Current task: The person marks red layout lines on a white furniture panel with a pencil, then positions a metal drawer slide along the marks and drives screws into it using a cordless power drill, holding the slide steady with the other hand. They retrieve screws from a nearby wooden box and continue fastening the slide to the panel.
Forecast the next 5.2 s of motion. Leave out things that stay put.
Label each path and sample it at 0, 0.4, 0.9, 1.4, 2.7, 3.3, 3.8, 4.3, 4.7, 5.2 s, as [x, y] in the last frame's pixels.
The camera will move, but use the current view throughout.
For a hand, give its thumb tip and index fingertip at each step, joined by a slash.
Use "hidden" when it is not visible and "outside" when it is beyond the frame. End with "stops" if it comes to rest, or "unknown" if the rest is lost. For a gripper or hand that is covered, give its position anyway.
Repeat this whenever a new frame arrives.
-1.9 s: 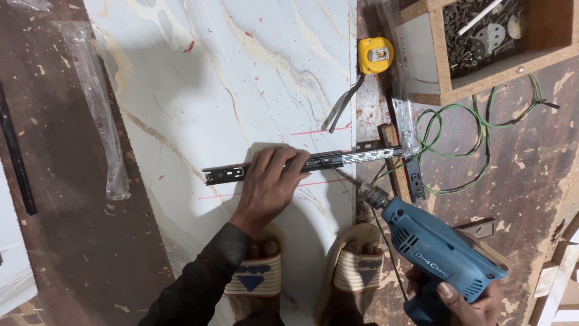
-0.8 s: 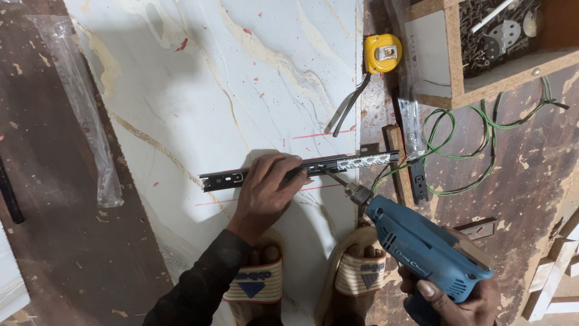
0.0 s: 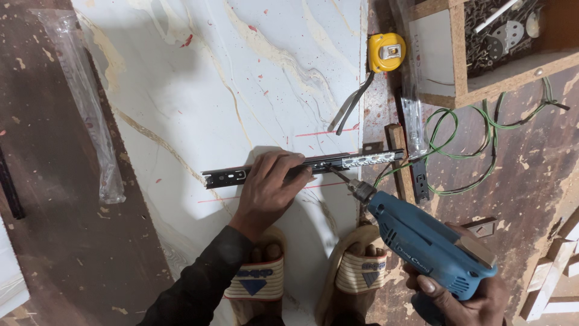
blue power drill: [425, 246] [417, 242] [383, 231] [364, 232] [408, 231] [399, 238] [406, 244] [404, 236] [408, 230] [424, 229]
black metal drawer slide: [306, 166] [305, 166] [306, 166] [305, 162] [278, 163] [270, 175] [269, 179] [270, 174] [270, 170] [270, 164]
left hand: [303, 176]/[308, 169] [303, 175]/[308, 171] [304, 176]/[309, 171] [305, 174]/[311, 169] [323, 178]/[333, 154] [326, 182]/[320, 157] [330, 184]/[324, 161] [332, 176]/[324, 154] [319, 175]/[323, 152] [294, 176]/[303, 164]
right hand: [424, 272]/[447, 229] [420, 276]/[443, 220] [414, 278]/[394, 200] [393, 265]/[370, 201] [424, 243]/[403, 232] [411, 249]/[409, 236] [416, 253]/[413, 237] [414, 242]/[414, 228] [412, 244]/[398, 232] [431, 260]/[423, 223]

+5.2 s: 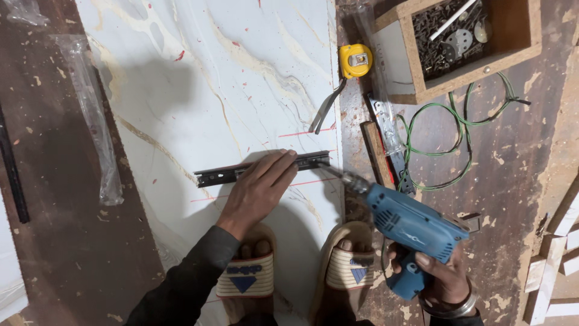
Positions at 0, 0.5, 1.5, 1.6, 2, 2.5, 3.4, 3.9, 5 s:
blue power drill: [412, 226] [394, 214] [451, 222] [456, 221] [446, 228] [415, 231] [384, 221] [355, 232] [359, 221]
black metal drawer slide: [261, 169] [264, 167] [287, 164] [289, 164] [292, 163] [296, 163] [294, 164] [293, 170] [299, 169]
left hand: [284, 180]/[293, 168] [294, 174]/[289, 169] [346, 179]/[358, 151] [349, 180]/[372, 148] [310, 192]/[301, 164] [300, 184]/[298, 163] [290, 185]/[296, 166] [299, 194]/[300, 172] [302, 195]/[304, 171]
right hand: [419, 255]/[411, 222] [397, 244]/[420, 199] [443, 248]/[464, 222] [442, 247]/[456, 225] [434, 252]/[456, 226] [411, 263]/[425, 229] [383, 253]/[403, 204] [375, 271]/[362, 206] [398, 236]/[357, 188]

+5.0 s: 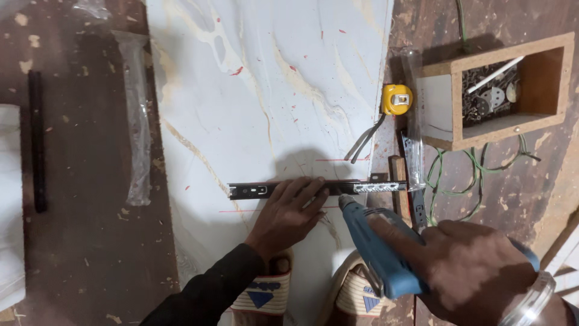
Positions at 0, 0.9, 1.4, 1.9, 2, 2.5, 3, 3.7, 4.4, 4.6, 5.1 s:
blue power drill: [378, 249] [430, 278] [424, 270] [419, 263] [410, 252] [404, 240] [375, 228] [342, 221] [404, 221] [405, 220] [424, 242]
black metal drawer slide: [318, 188] [317, 187] [309, 191] [312, 189] [311, 187] [313, 182] [311, 181] [301, 175] [314, 177] stops
left hand: [318, 214]/[324, 192] [320, 218]/[321, 192] [302, 216]/[306, 197] [306, 211]/[310, 194] [310, 209]/[313, 192] [311, 202]/[318, 187] [308, 202]/[317, 186] [309, 193]/[318, 175] [322, 184]/[329, 173] [326, 179]/[335, 172] [320, 175]/[332, 172]
right hand: [416, 269]/[378, 217] [451, 300]/[428, 258] [436, 285]/[413, 261] [434, 284]/[441, 244] [430, 283]/[436, 239] [422, 275]/[433, 225] [394, 268]/[391, 196] [365, 243]/[348, 189] [406, 261]/[400, 188] [410, 262]/[406, 186] [436, 293]/[424, 212]

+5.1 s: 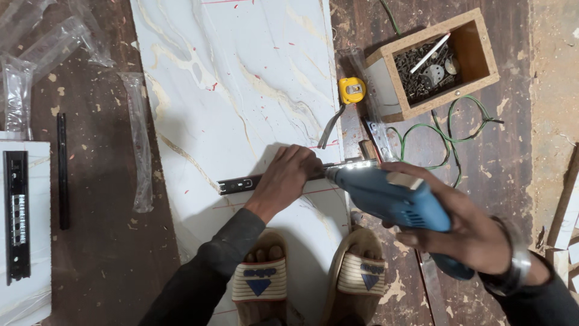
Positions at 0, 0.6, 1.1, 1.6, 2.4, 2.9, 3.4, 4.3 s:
blue power drill: [394, 199] [392, 257] [426, 244] [416, 249] [409, 244] [404, 239] [401, 233] [367, 210]
left hand: [306, 173]/[317, 168] [286, 210]/[287, 204] [305, 196]/[306, 176] [290, 194]/[296, 186] [292, 193]/[296, 187] [290, 194]/[297, 187] [290, 194]/[297, 186] [293, 195]/[300, 183]
right hand: [415, 245]/[387, 171] [409, 286]/[393, 236] [434, 266]/[423, 236] [416, 271]/[422, 234] [408, 267]/[422, 228] [405, 261]/[417, 221] [402, 259]/[413, 215] [392, 242]/[362, 180]

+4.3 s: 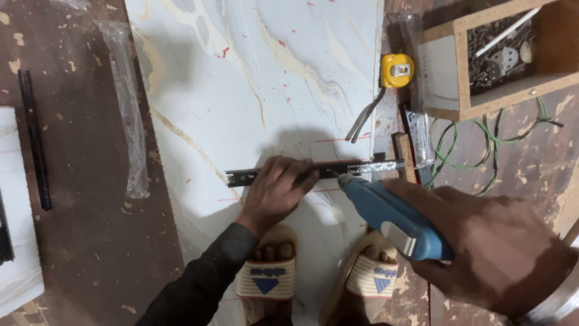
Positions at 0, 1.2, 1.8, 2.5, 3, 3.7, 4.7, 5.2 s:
blue power drill: [391, 217] [378, 218] [438, 252] [433, 244] [467, 251] [424, 237] [369, 218] [422, 232]
black metal drawer slide: [315, 171] [317, 173] [313, 168] [303, 167] [312, 164] [313, 165] [315, 170] [313, 164]
left hand: [306, 184]/[315, 172] [303, 188]/[314, 175] [302, 179]/[311, 171] [303, 188]/[315, 167] [329, 190]/[340, 161] [299, 183]/[307, 166] [295, 190]/[308, 173] [301, 184]/[306, 163]
right hand: [415, 257]/[389, 182] [407, 230]/[362, 190] [433, 275]/[449, 227] [439, 250]/[422, 236] [463, 263]/[456, 231] [416, 247]/[434, 198] [391, 222]/[359, 187] [420, 239]/[426, 188]

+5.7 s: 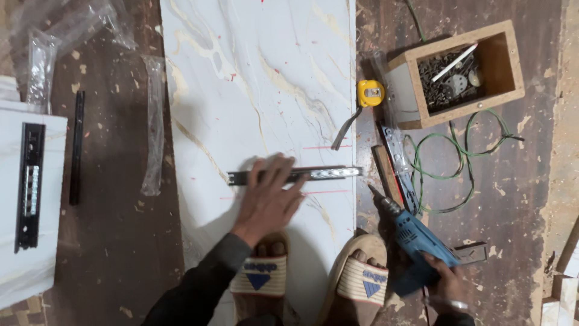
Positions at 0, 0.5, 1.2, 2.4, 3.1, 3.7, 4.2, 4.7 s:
blue power drill: [421, 245] [422, 240] [434, 249] [434, 249] [434, 249] [434, 249] hidden hidden
black metal drawer slide: [295, 175] [286, 175] [288, 175] [283, 175] [280, 175] [287, 177] stops
short wooden stick: [386, 177] [386, 177] [379, 154] [330, 146] [301, 200] [363, 164] hidden hidden
left hand: [302, 195]/[305, 175] [299, 194]/[297, 173] [290, 197]/[293, 188] [259, 170]/[261, 164] [258, 167]/[262, 164] [260, 191]/[262, 180] [251, 119]/[243, 96] [253, 133]/[247, 113]
right hand: [435, 254]/[432, 242] [430, 258]/[430, 243] [382, 159]/[385, 159] [333, 142]/[335, 125] [314, 200]/[320, 184] [360, 172]/[370, 158] [324, 84]/[358, 41] [242, 49]/outside

